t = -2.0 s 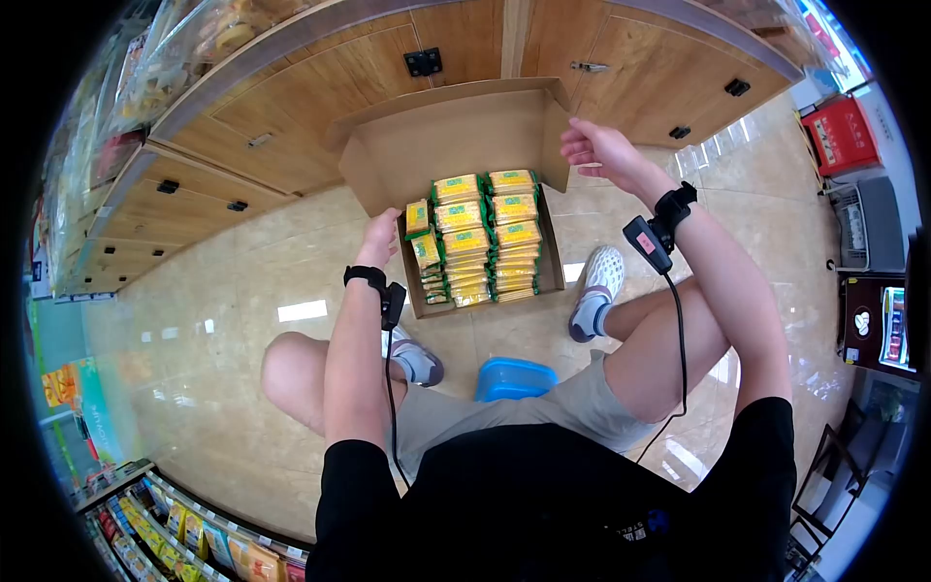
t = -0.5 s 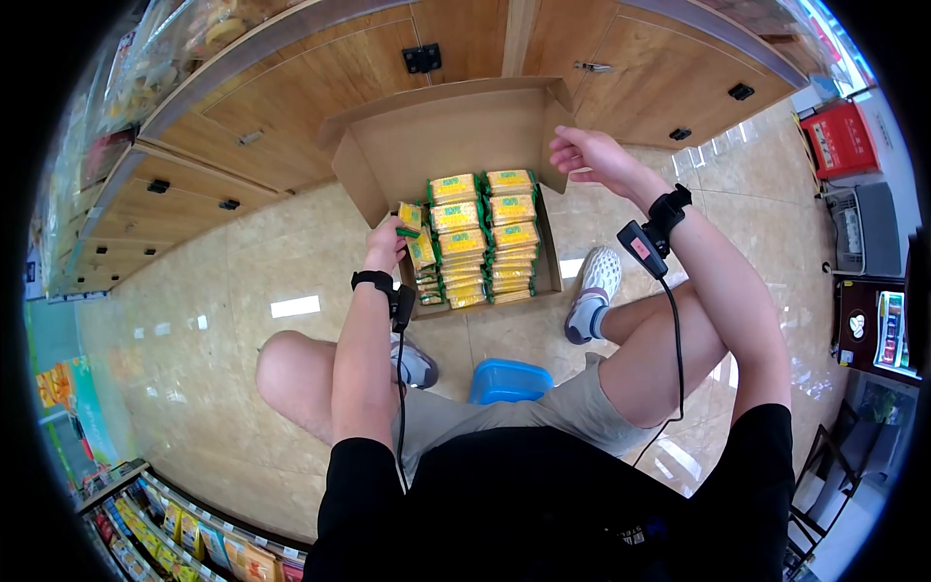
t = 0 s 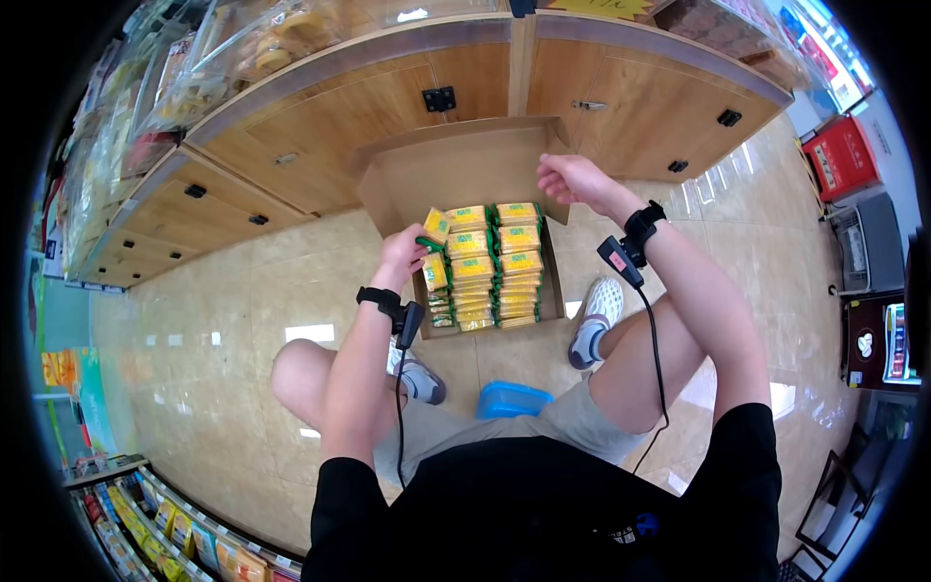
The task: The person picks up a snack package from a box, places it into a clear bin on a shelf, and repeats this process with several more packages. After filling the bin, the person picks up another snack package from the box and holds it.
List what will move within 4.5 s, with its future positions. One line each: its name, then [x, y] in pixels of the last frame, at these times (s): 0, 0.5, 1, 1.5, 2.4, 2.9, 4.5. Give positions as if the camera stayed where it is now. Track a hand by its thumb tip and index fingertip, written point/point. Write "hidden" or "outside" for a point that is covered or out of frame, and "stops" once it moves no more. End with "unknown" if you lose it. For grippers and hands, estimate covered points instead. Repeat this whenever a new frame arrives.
yellow and green snack package: [435, 228] [458, 167] [461, 154] [457, 149] [458, 156] [457, 155] outside
left hand: [424, 229]/[424, 236] [426, 182]/[430, 185] [427, 181]/[432, 176] [435, 180]/[437, 174] [429, 188]/[445, 184] [421, 183]/[435, 183] [363, 182]/[377, 181]
right hand: [544, 158]/[541, 176] [534, 161]/[534, 179] [491, 149]/[486, 159] [479, 144]/[474, 143] [473, 143]/[476, 134] [475, 143]/[470, 135] outside

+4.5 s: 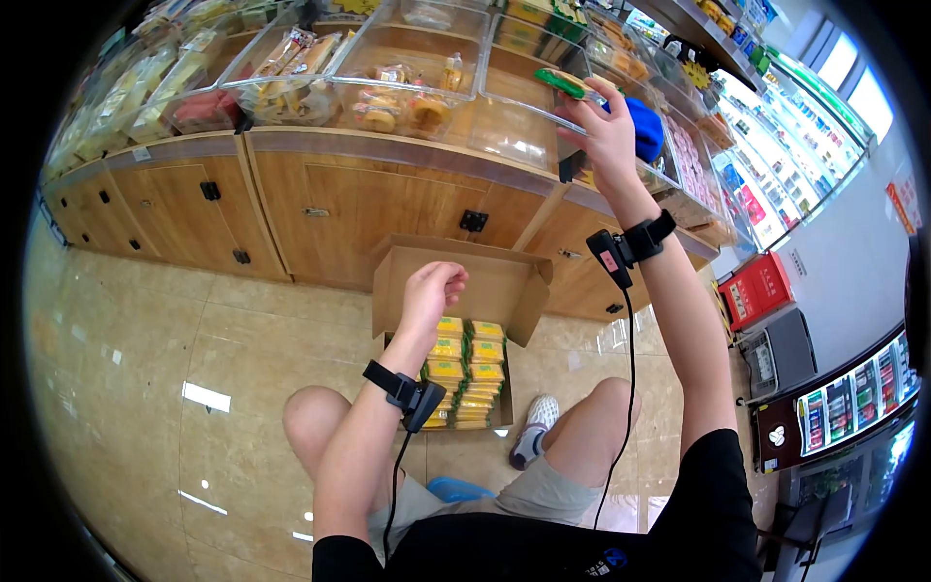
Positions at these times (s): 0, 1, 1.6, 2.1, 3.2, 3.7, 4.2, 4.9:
yellow and green snack package: [563, 83] [549, 103] [555, 93] [533, 72] [480, 130] stops
right hand: [575, 100]/[586, 86] [557, 115]/[567, 98] [566, 108]/[568, 82] [548, 64]/[534, 54] [479, 118]/[478, 122] [480, 111]/[483, 123] [507, 71]/[517, 74] [578, 99]/[574, 103]

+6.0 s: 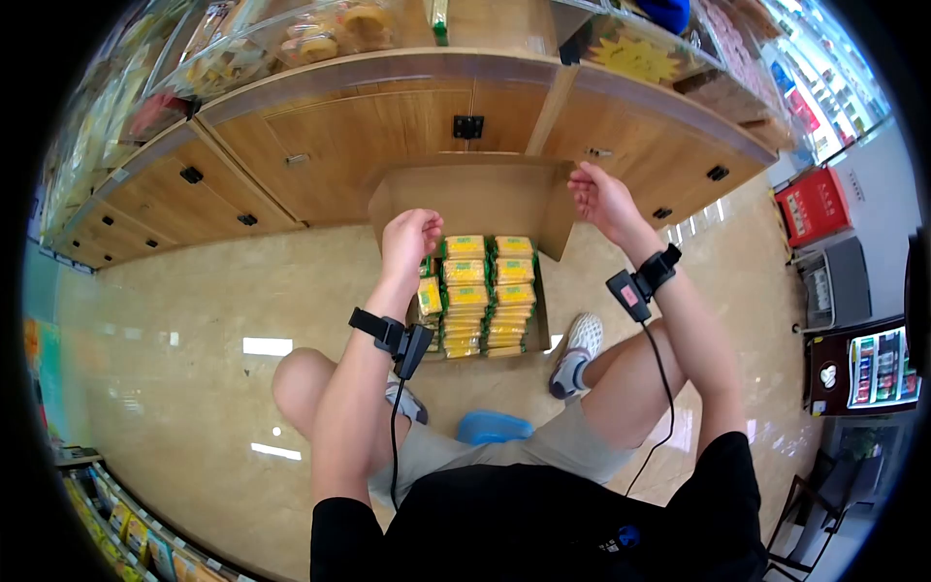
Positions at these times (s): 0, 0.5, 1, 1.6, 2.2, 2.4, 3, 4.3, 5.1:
yellow and green snack package: [464, 269] [464, 269] [464, 269] [464, 269] [464, 269] [464, 269] [466, 270] [473, 224] [482, 224]
left hand: [427, 212]/[435, 215] [431, 216]/[436, 219] [425, 222]/[428, 226] [408, 238]/[408, 243] [429, 257]/[429, 261] [439, 261]/[438, 270] [444, 249]/[443, 255] [447, 213]/[444, 219] [448, 203]/[451, 204]
right hand: [584, 167]/[575, 179] [561, 186]/[554, 199] [562, 188]/[555, 201] [558, 188]/[551, 201] [557, 189]/[551, 202] [555, 192]/[550, 206] [539, 189]/[534, 203] [553, 186]/[546, 203] [507, 205]/[499, 211]

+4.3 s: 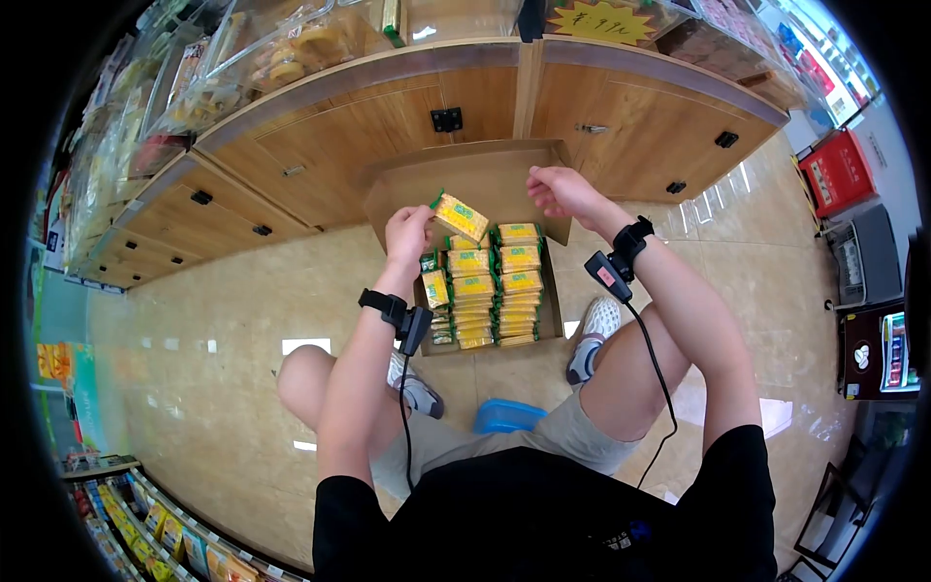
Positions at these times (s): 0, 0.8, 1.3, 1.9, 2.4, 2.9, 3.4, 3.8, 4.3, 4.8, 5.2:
yellow and green snack package: [460, 217] [457, 218] [454, 208] [469, 181] [476, 171] [460, 99] outside outside outside [384, 6] [376, 21]
left hand: [430, 209]/[428, 215] [420, 201]/[425, 201] [409, 193]/[418, 193] [387, 182]/[397, 181] [347, 180]/[360, 177] [337, 180]/[349, 176] [334, 183]/[347, 178] [330, 187]/[341, 184] [338, 196]/[349, 190] [341, 205]/[351, 204] [349, 212]/[359, 211]
right hand: [534, 170]/[530, 188] [477, 195]/[474, 202] [464, 200]/[461, 196] [481, 173]/[475, 172] [488, 163]/[483, 163] [474, 86]/[470, 87] outside outside outside outside outside/[399, 6]

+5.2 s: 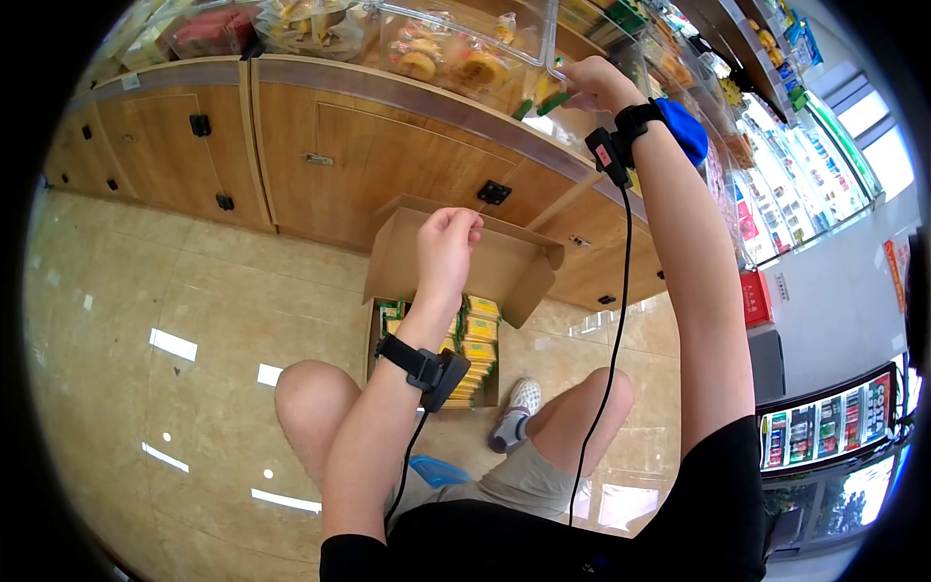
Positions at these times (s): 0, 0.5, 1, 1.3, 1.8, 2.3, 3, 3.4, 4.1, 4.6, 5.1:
yellow and green snack package: [553, 87] [556, 98] [562, 111] [561, 133] [558, 158] [563, 174] stops
left hand: [472, 213]/[478, 217] [480, 238]/[486, 240] [485, 259]/[491, 261] [492, 282]/[497, 283] [498, 300]/[505, 301] [503, 323]/[509, 324] [496, 320]/[501, 320] [489, 317]/[494, 318] [489, 315]/[492, 319] [478, 312]/[478, 315] [449, 313]/[448, 319]
right hand: [556, 69]/[562, 87] [559, 81]/[569, 103] [559, 89]/[573, 111] [562, 116]/[578, 134] [568, 140]/[568, 146] [596, 129]/[593, 141] [672, 181]/[663, 199] [654, 255]/[649, 272] [596, 302]/[594, 314] [575, 308]/[572, 319] [547, 328]/[546, 341]

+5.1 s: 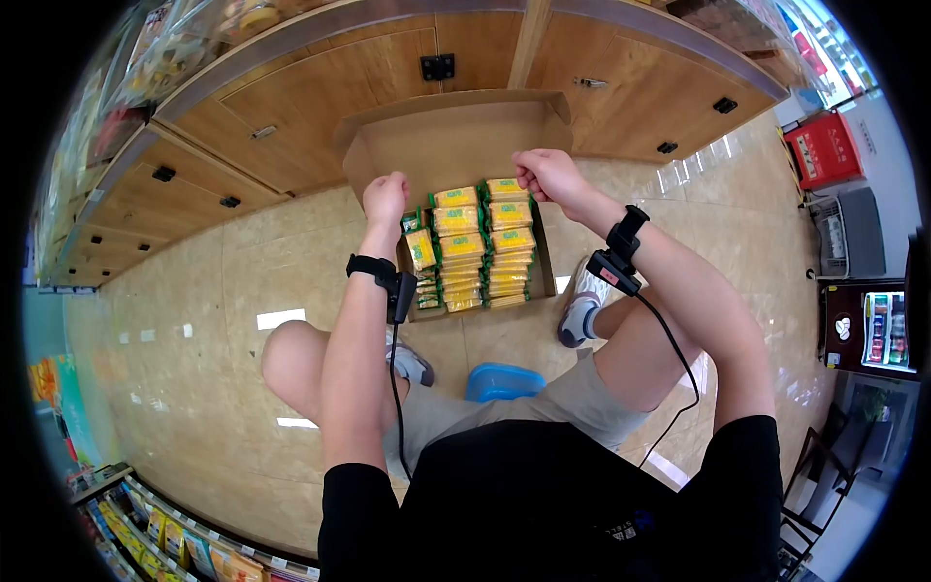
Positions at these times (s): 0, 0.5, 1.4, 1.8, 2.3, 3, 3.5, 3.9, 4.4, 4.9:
yellow and green snack package: [457, 218] [457, 218] [457, 218] [457, 218] [446, 207] [442, 206] [448, 183] [452, 160] [458, 134] [451, 138]
left hand: [402, 177]/[404, 184] [406, 198]/[404, 206] [429, 207]/[425, 219] [428, 206]/[424, 217] [427, 205]/[424, 211] [425, 203]/[423, 208] [430, 177]/[431, 178] [425, 151]/[426, 148] [418, 125]/[423, 121] [411, 116]/[416, 116]
right hand: [517, 157]/[522, 174] [524, 160]/[528, 176] [523, 151]/[524, 167] [520, 146]/[522, 162] [517, 142]/[519, 158] [503, 134]/[507, 152] [498, 132]/[502, 149] [496, 123]/[499, 140] [479, 112]/[473, 118] [459, 115]/[449, 112]

